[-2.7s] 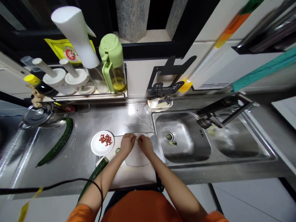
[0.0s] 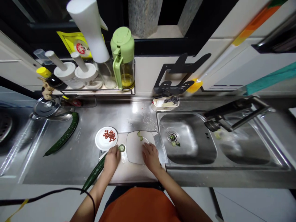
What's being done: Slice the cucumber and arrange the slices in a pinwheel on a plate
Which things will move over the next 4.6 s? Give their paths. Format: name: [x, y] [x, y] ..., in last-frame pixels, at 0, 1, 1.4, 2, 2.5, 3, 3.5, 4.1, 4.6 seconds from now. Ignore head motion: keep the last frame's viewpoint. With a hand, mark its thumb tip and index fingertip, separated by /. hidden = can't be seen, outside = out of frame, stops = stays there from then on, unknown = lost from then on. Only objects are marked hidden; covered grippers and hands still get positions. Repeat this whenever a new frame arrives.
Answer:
thin cucumber slice: hidden hidden hidden [122, 148] [127, 148] [134, 148] [138, 145] [140, 138] [140, 135]
left hand: [118, 151]/[119, 145] [119, 151]/[120, 146] [120, 150]/[122, 145] [120, 150]/[122, 146] [126, 151]/[127, 150] [133, 144]/[133, 147] [137, 145]/[137, 143] [136, 139]/[137, 139] [137, 137]/[138, 135]
right hand: [144, 152]/[142, 146] [143, 156]/[141, 151] [143, 156]/[141, 151] [143, 155]/[141, 151] [137, 152]/[134, 148] [137, 148]/[136, 149] [140, 146]/[139, 147] [144, 137]/[143, 139] [143, 133]/[143, 135]

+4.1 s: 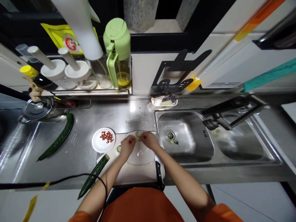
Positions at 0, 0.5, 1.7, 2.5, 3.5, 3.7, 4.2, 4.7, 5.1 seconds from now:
thin cucumber slice: hidden hidden hidden hidden hidden [119, 149] [125, 151] [135, 156] [138, 156]
left hand: [134, 140]/[135, 139] [135, 138]/[137, 136] [136, 139]/[137, 138] [116, 152]/[117, 147] [116, 152]/[117, 151] [117, 152]/[118, 148] [124, 153]/[124, 153] [134, 155]/[134, 156] [137, 151]/[139, 157]
right hand: [142, 138]/[141, 140] [142, 133]/[142, 135] [142, 135]/[141, 136] [144, 150]/[142, 151] [142, 158]/[140, 160] [142, 158]/[140, 160] [139, 157]/[136, 156] [138, 156]/[137, 157] [141, 158]/[141, 158]

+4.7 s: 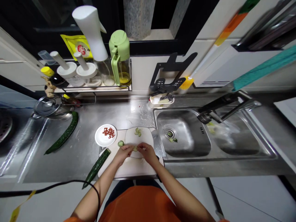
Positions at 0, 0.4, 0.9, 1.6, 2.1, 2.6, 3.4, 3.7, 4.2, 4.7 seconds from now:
thin cucumber slice: [136, 148] [138, 148] [143, 147] [147, 142] stops
left hand: [135, 146]/[135, 149] [137, 144]/[139, 150] [142, 146]/[141, 144] [144, 143]/[146, 142] [144, 142]/[146, 140] [146, 143]/[148, 142] [146, 143]/[148, 143] [137, 142]/[139, 140] [119, 146]/[120, 142] [119, 145]/[120, 142]
right hand: [138, 148]/[137, 149] [141, 149]/[141, 149] [146, 148]/[145, 150] [151, 139]/[150, 140] [151, 138]/[150, 139] [153, 146]/[151, 141] [153, 147]/[151, 140] [151, 147]/[150, 141] [144, 151]/[142, 147] [143, 153]/[141, 150]

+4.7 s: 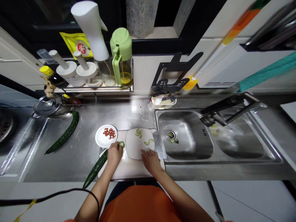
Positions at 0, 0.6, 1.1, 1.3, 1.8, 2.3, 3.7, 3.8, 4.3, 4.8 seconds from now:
thin cucumber slice: hidden hidden hidden [122, 144] [123, 144] [133, 149] [142, 153] [142, 153] [147, 147] [150, 141]
left hand: [120, 146]/[120, 143] [120, 146]/[120, 144] [120, 146]/[121, 144] [120, 146]/[121, 142] [120, 147]/[122, 147] [132, 151]/[132, 150] [143, 151]/[141, 152] [144, 150]/[142, 151] [147, 147]/[146, 148] [148, 142]/[148, 142]
right hand: [143, 155]/[141, 151] [142, 155]/[140, 152] [142, 155]/[140, 152] [142, 155]/[140, 152] [142, 155]/[140, 154] [136, 151]/[135, 150] [145, 153]/[143, 155] [145, 153]/[144, 154] [149, 150]/[149, 151] [154, 146]/[150, 145]

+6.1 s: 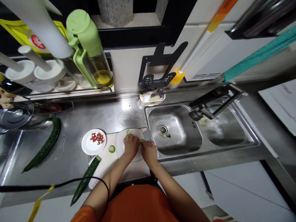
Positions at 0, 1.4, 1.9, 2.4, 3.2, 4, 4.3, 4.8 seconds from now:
thin cucumber slice: hidden hidden hidden hidden [114, 151] [123, 151] [126, 154] [130, 153]
left hand: [138, 140]/[137, 141] [132, 141]/[133, 138] [110, 151]/[109, 146] [110, 151]/[109, 147] [112, 151]/[114, 151] [121, 148]/[123, 152] [125, 150]/[126, 152] [128, 151]/[128, 149]
right hand: [143, 145]/[142, 146] [143, 149]/[142, 149] [137, 156]/[135, 157] [134, 157]/[134, 160] [131, 157]/[129, 157] [128, 153]/[126, 155] [128, 154]/[127, 156] [133, 154]/[131, 156]

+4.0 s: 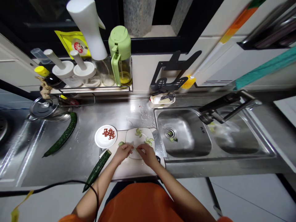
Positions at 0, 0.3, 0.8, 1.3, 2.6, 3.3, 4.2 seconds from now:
thin cucumber slice: [134, 147] [137, 150] [140, 150] [140, 153] [140, 151] [140, 152] [139, 149]
left hand: [132, 144]/[133, 148] [136, 146]/[136, 148] [138, 148]/[138, 146] [138, 151]/[139, 151] [138, 149]/[138, 149] [138, 150]/[138, 149] [120, 147]/[120, 143]
right hand: [138, 149]/[137, 151] [139, 150]/[138, 151] [142, 151]/[141, 153] [144, 154]/[142, 153] stops

